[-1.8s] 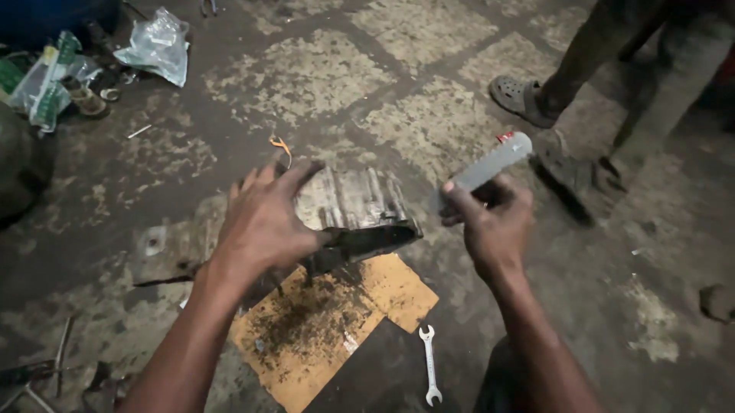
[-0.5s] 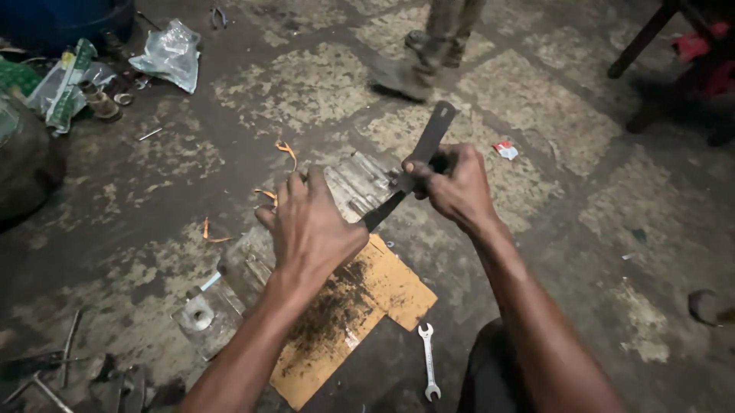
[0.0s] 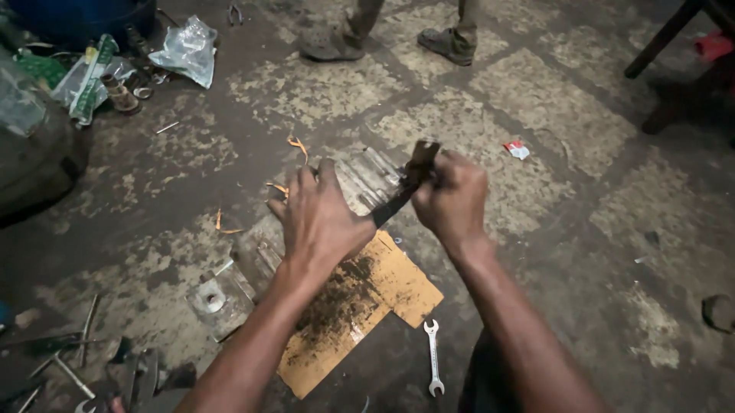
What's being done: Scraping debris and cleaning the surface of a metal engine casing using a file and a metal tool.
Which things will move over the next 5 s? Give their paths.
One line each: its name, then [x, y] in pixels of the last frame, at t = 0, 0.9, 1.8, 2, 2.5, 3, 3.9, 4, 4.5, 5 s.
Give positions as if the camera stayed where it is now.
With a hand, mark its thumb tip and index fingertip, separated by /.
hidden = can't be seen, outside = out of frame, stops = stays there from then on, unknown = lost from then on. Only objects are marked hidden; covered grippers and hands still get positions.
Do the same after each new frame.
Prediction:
flat metal scraper blade: [420, 164] [386, 141] [450, 130] [428, 133] [420, 136] [429, 142] [424, 134] [429, 140] [410, 142] [406, 151]
left hand: [389, 211]/[316, 161] [377, 215]/[318, 162] [367, 220]/[319, 160] [369, 220]/[319, 156] [362, 221]/[317, 161] [355, 224]/[316, 157] [353, 224]/[321, 151] [365, 216]/[322, 152] [348, 227]/[319, 153] [392, 216]/[320, 158]
right hand: [436, 174]/[419, 159] [395, 157]/[394, 151] [429, 145]/[427, 142] [412, 157]/[411, 156] [416, 155]/[417, 150] [419, 161]/[418, 155] [417, 156]/[430, 144] [420, 159]/[423, 148] [398, 164]/[405, 165] [398, 169]/[402, 166]

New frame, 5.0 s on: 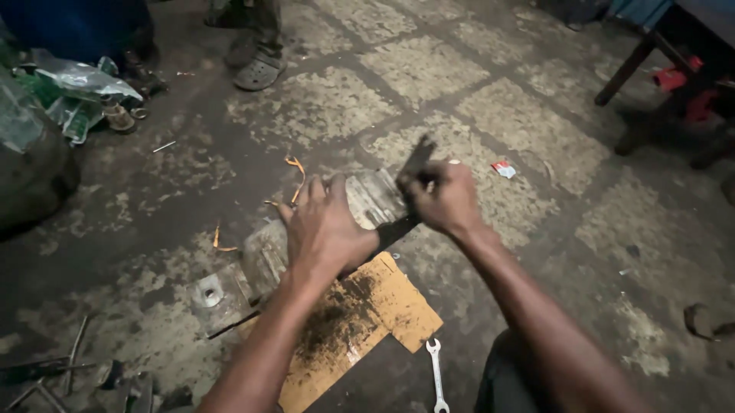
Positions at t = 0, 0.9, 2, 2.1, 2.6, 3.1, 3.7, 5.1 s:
flat metal scraper blade: [415, 164] [429, 153] [403, 163] [409, 153] [412, 147] [419, 161] [399, 162] [405, 176]
left hand: [406, 226]/[333, 171] [374, 242]/[344, 172] [376, 234]/[342, 174] [370, 236]/[343, 174] [364, 240]/[334, 173] [358, 242]/[334, 171] [382, 227]/[326, 164] [384, 218]/[324, 170]
right hand: [407, 181]/[411, 179] [421, 181]/[424, 174] [386, 205]/[393, 197] [392, 178]/[386, 169] [400, 187]/[394, 171] [395, 180]/[401, 179] [383, 192]/[384, 192] [395, 201]/[387, 189]

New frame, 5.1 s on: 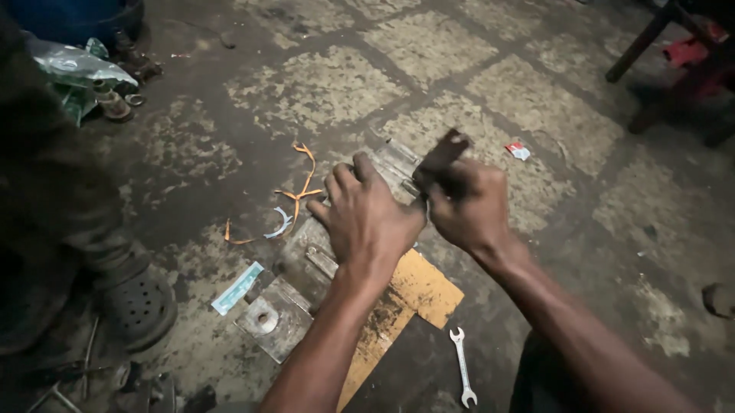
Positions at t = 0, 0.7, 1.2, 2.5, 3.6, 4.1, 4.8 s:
metal engine casing: [338, 247] [332, 246] [349, 241] [363, 231] [358, 218] [357, 222] [358, 225]
flat metal scraper blade: [440, 159] [416, 153] [439, 160] [400, 197] [467, 142] [402, 131] [407, 171]
left hand: [416, 205]/[351, 155] [398, 195]/[359, 159] [413, 236]/[348, 153] [386, 272]/[321, 207] [387, 256]/[302, 207] [389, 258]/[313, 204] [382, 259]/[313, 185]
right hand: [430, 186]/[421, 174] [418, 187]/[412, 178] [422, 188]/[417, 184] [395, 213]/[383, 202] [441, 138]/[428, 159] [385, 143]/[359, 111] [376, 175]/[376, 189]

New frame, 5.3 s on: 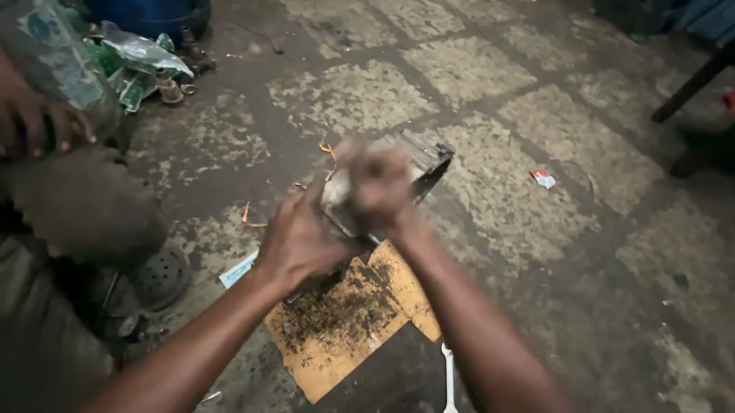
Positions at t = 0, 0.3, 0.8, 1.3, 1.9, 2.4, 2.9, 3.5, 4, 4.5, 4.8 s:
metal engine casing: [358, 209] [365, 203] [370, 202] [363, 205] [359, 203] [357, 203] [356, 201] [349, 208] [353, 222] [350, 224] [357, 233]
flat metal scraper blade: [367, 184] [330, 201] [316, 197] [354, 172] [414, 154] [435, 165] [428, 168] [437, 173] [416, 178] stops
left hand: [353, 245]/[316, 169] [364, 240]/[328, 180] [368, 238]/[355, 198] [375, 247]/[338, 203] [381, 248]/[321, 182] [377, 245]/[316, 181] [371, 246]/[315, 174] [375, 239]/[314, 167] [362, 204]/[331, 232] [344, 209]/[292, 208] [373, 193]/[380, 142]
right hand: [346, 148]/[353, 186] [322, 185]/[320, 206] [341, 148]/[340, 183] [332, 130]/[351, 174] [432, 119]/[402, 149] [458, 121]/[425, 146] [438, 121]/[417, 162] [491, 122]/[455, 171] [445, 132]/[424, 178] [428, 138]/[418, 182] [417, 144]/[415, 177]

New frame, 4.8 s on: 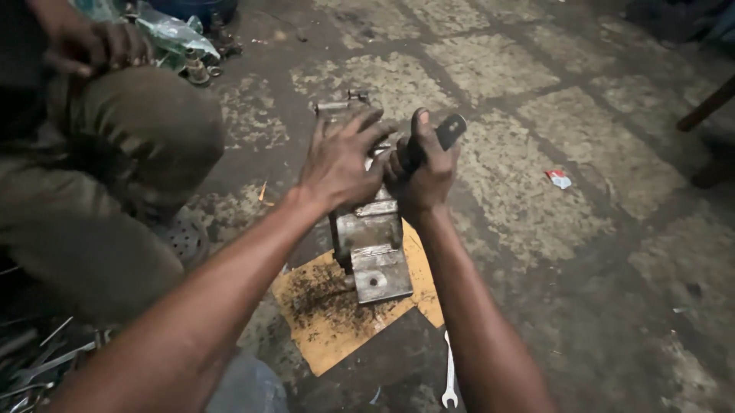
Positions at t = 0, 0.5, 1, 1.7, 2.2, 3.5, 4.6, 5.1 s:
metal engine casing: [365, 204] [371, 186] [367, 186] [371, 187] [375, 190] [368, 198] [355, 204] [362, 191]
flat metal scraper blade: [423, 149] [477, 184] [436, 184] [466, 190] [475, 190] [429, 195] [532, 127] [512, 155]
left hand: [383, 165]/[391, 115] [386, 133]/[376, 110] [393, 135]/[383, 112] [391, 130]/[383, 109] [395, 138]/[386, 113] [400, 154]/[396, 121] [387, 173]/[401, 124] [406, 192]/[370, 118]
right hand: [427, 111]/[423, 145] [534, 145]/[507, 171] [502, 150]/[455, 173] [540, 162]/[500, 180] [504, 159]/[475, 182] [540, 164]/[500, 197] [605, 77]/[559, 109] [590, 115]/[541, 142]

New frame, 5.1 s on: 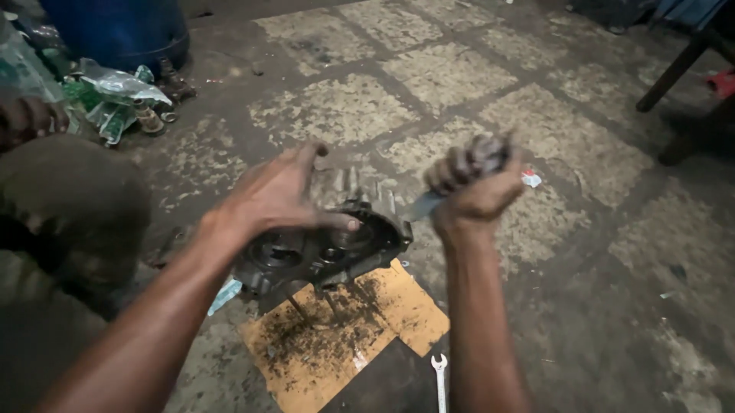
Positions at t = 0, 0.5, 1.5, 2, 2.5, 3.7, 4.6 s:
metal engine casing: [308, 235] [308, 235] [324, 269] [304, 253] [288, 241] [296, 247] [306, 245]
flat metal scraper blade: [457, 184] [489, 167] [433, 211] [420, 231] [403, 231] [362, 180] [375, 186]
left hand: [352, 233]/[313, 155] [336, 242]/[307, 176] [301, 302]/[341, 207] [336, 208]/[329, 193] [309, 199]/[309, 182] [310, 171]/[331, 172] [319, 171]/[323, 197]
right hand: [531, 136]/[484, 168] [547, 121]/[508, 157] [491, 163]/[457, 203] [486, 181]/[451, 224] [464, 201]/[432, 225] [405, 136]/[376, 172] [418, 130]/[394, 165]

